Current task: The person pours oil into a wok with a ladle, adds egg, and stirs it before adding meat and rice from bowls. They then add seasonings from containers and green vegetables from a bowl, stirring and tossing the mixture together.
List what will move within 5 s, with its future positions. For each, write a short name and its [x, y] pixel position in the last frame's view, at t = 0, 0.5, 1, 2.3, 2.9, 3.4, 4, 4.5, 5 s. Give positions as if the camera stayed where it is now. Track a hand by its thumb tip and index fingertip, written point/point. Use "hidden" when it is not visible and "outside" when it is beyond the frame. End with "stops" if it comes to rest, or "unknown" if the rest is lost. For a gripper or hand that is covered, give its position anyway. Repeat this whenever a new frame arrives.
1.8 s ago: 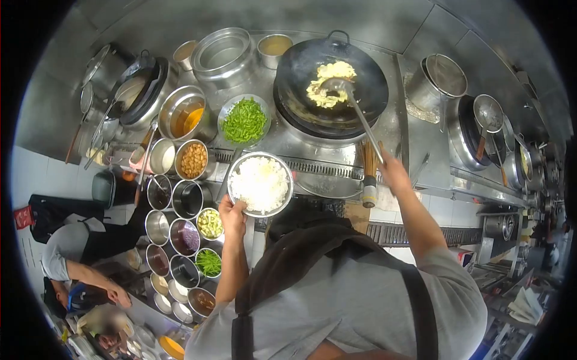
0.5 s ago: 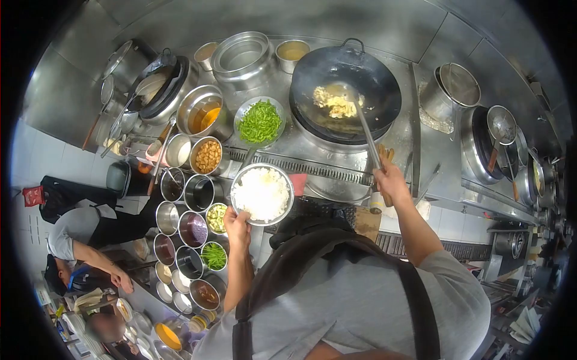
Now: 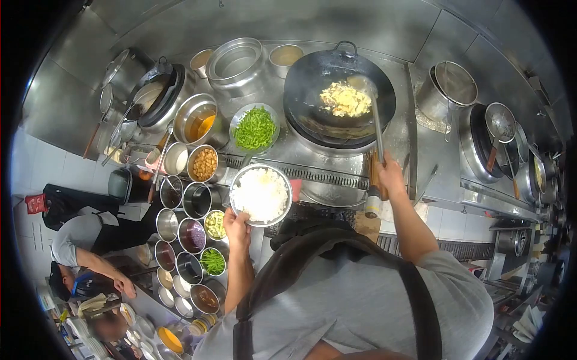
long steel ladle with wooden grip: [376, 119] [367, 120] [368, 122] [405, 125] [385, 143] hidden hidden [385, 147] [385, 147]
steel rice bowl: [261, 195] [268, 193] [277, 150] [348, 62] [262, 239] outside outside stops
cooked white rice: [261, 194] [266, 195] [269, 155] [338, 102] stops
scrambled egg: [345, 99] [330, 101] [339, 101] [352, 112] stops
left hand: [247, 213]/[243, 205] [252, 212]/[248, 204] [254, 168]/[250, 164] [330, 82]/[330, 78] [270, 241]/[265, 239] outside [337, 358]/[332, 352] outside outside
right hand: [375, 161]/[379, 148] [381, 172]/[381, 156] [388, 175]/[389, 156] [429, 187]/[430, 167] [394, 160]/[392, 148] [284, 303]/[277, 302] [329, 295]/[323, 291] outside outside

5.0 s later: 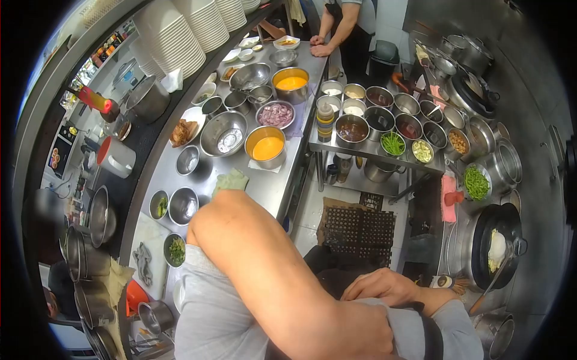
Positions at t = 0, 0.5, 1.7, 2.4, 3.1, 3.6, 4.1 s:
left hand: outside/[347, 350] outside outside outside [296, 306]/[321, 276] unknown
right hand: [362, 304]/[354, 303] [365, 298]/[356, 293] [358, 298]/[348, 292] [389, 243]/[383, 238] [400, 223]/[400, 214] unknown

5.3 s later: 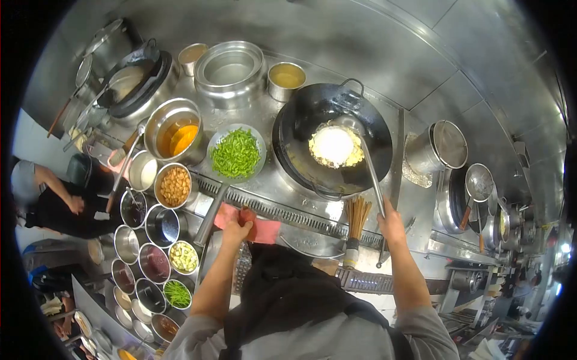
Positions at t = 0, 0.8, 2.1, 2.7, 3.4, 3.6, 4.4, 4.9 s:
black wok: [335, 138] [335, 138] [336, 163] [338, 149] [336, 136] [334, 132] stops
long steel ladle with wooden grip: [369, 160] [366, 162] [387, 220] [380, 205] [402, 182] [405, 154] [385, 102] [369, 116]
red-orange cloth: [247, 220] [282, 216] [331, 223] [330, 209] [327, 192] [326, 190] [319, 188] [320, 187]
cooked white rice: [334, 145] [336, 146] [334, 169] [336, 155] [351, 140] [346, 132] [336, 121] [339, 131]
scrambled egg: [339, 150] [340, 139] [334, 163] [337, 154] [350, 141] [345, 136] [337, 125] [342, 139]
left hand: [249, 222]/[235, 209] [284, 209]/[281, 201] [331, 212]/[329, 207] [330, 202]/[327, 193] [327, 188]/[324, 178] [326, 188]/[323, 177] [323, 186]/[317, 177] [321, 187]/[318, 177]
right hand: [378, 214]/[386, 195] [384, 208]/[387, 194] [420, 268]/[420, 251] [410, 257]/[410, 239] [431, 217]/[431, 210] [438, 156]/[438, 164] [446, 71]/[445, 87] [400, 93]/[403, 107]

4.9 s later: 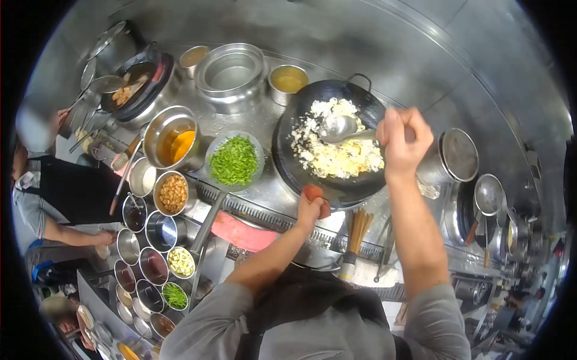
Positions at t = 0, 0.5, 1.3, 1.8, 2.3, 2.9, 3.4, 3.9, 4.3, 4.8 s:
long steel ladle with wooden grip: [362, 134] [393, 152] [378, 131] [362, 166] [366, 156] [347, 167] [366, 137] [374, 127] [344, 140] [379, 134]
cooked white rice: [335, 144] [349, 148] [319, 171] [312, 175] [319, 170] [311, 172] [323, 143] [312, 138] [315, 129] [330, 135]
scrambled egg: [339, 153] [352, 158] [321, 174] [312, 182] [323, 179] [314, 180] [323, 150] [314, 143] [315, 133] [330, 139]
left hand: [319, 199]/[316, 188] [318, 198]/[317, 190] [323, 192]/[322, 189] [324, 194]/[317, 192] [320, 192]/[318, 192] [322, 187]/[319, 183] [322, 196]/[321, 188] [319, 197]/[316, 187] stops
right hand: [398, 108]/[402, 125] [457, 133]/[454, 152] [465, 70]/[463, 93] [393, 117]/[399, 134] [405, 107]/[407, 119] [392, 116]/[397, 132] [439, 71]/[441, 87] [463, 86]/[463, 108] [414, 107]/[417, 125] [450, 112]/[449, 126]

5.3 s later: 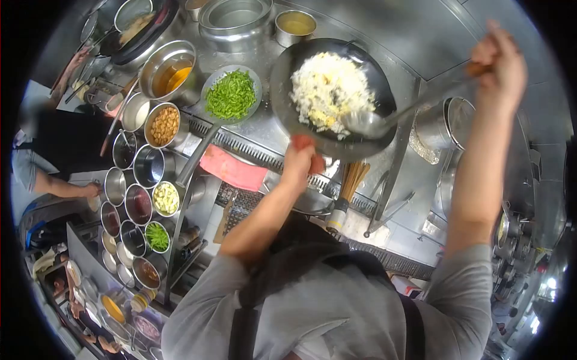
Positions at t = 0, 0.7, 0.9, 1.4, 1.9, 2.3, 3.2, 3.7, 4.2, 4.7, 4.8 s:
black wok: [334, 99] [350, 120] [343, 116] [337, 111] [342, 81] stops
long steel ladle with wooden grip: [410, 108] [420, 157] [423, 118] [428, 104] [373, 62] [368, 54] [377, 75] [389, 100] [384, 68] [405, 62] [411, 53]
red-orange cloth: [308, 153] [320, 168] [301, 183] [297, 184] [310, 135] stops
cooked white rice: [330, 93] [359, 149] [373, 108] [362, 91] [332, 62] [327, 64] [341, 70] [345, 67] [344, 73] [342, 69] [342, 68]
scrambled egg: [329, 99] [359, 149] [373, 108] [365, 87] [332, 60] [328, 60] [343, 66] [352, 63] [346, 70] stops
left hand: [313, 149]/[311, 137] [326, 159]/[324, 157] [306, 177]/[305, 168] [304, 173]/[305, 166] [311, 135]/[312, 125] [309, 137]/[309, 127] [312, 133]/[311, 123] stops
right hand: [492, 23]/[494, 39] [500, 70]/[502, 88] [477, 58]/[474, 67] [492, 53]/[491, 66] [422, 31]/[427, 45] [424, 22]/[429, 33] [415, 55]/[423, 68] [436, 83]/[444, 97] [437, 44]/[438, 57] [453, 32]/[456, 44] [475, 40]/[476, 54]

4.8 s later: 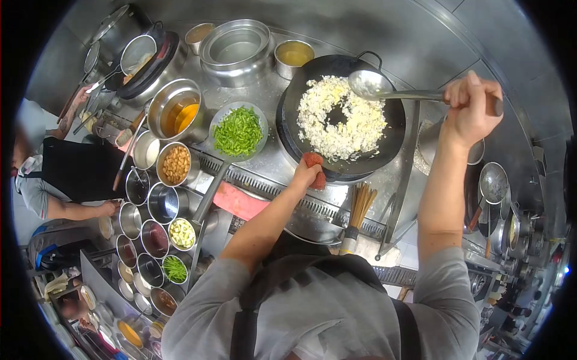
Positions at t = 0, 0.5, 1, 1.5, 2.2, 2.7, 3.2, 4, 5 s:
black wok: [343, 115] [334, 159] [343, 162] [347, 146] [341, 118] [343, 114] [343, 114] [344, 114] [341, 118]
long steel ladle with wooden grip: [408, 94] [420, 165] [417, 174] [405, 166] [358, 113] [364, 95] [374, 100] [364, 119] [371, 132]
red-orange cloth: [316, 169] [317, 216] [320, 215] [320, 195] [319, 169] [320, 171] [318, 170] stops
cooked white rice: [342, 118] [332, 171] [350, 185] [347, 171] [322, 117] [326, 109] [328, 113] [324, 115] [316, 151]
scrambled egg: [345, 115] [336, 171] [353, 182] [349, 172] [322, 117] [326, 109] [329, 114] [324, 115] [316, 151]
left hand: [317, 166]/[317, 158] [323, 212]/[321, 197] [323, 207]/[325, 199] [324, 185]/[327, 184] [319, 168]/[318, 159] [321, 167]/[313, 161] [316, 166]/[315, 157] [315, 166]/[309, 156] [322, 164]/[313, 163]
right hand: [470, 72]/[471, 87] [482, 46]/[490, 57] [495, 98]/[499, 113] [457, 73]/[466, 85] [402, 68]/[410, 76] [417, 44]/[422, 59] [410, 61]/[417, 70] [431, 90]/[440, 109] [397, 65]/[408, 80]

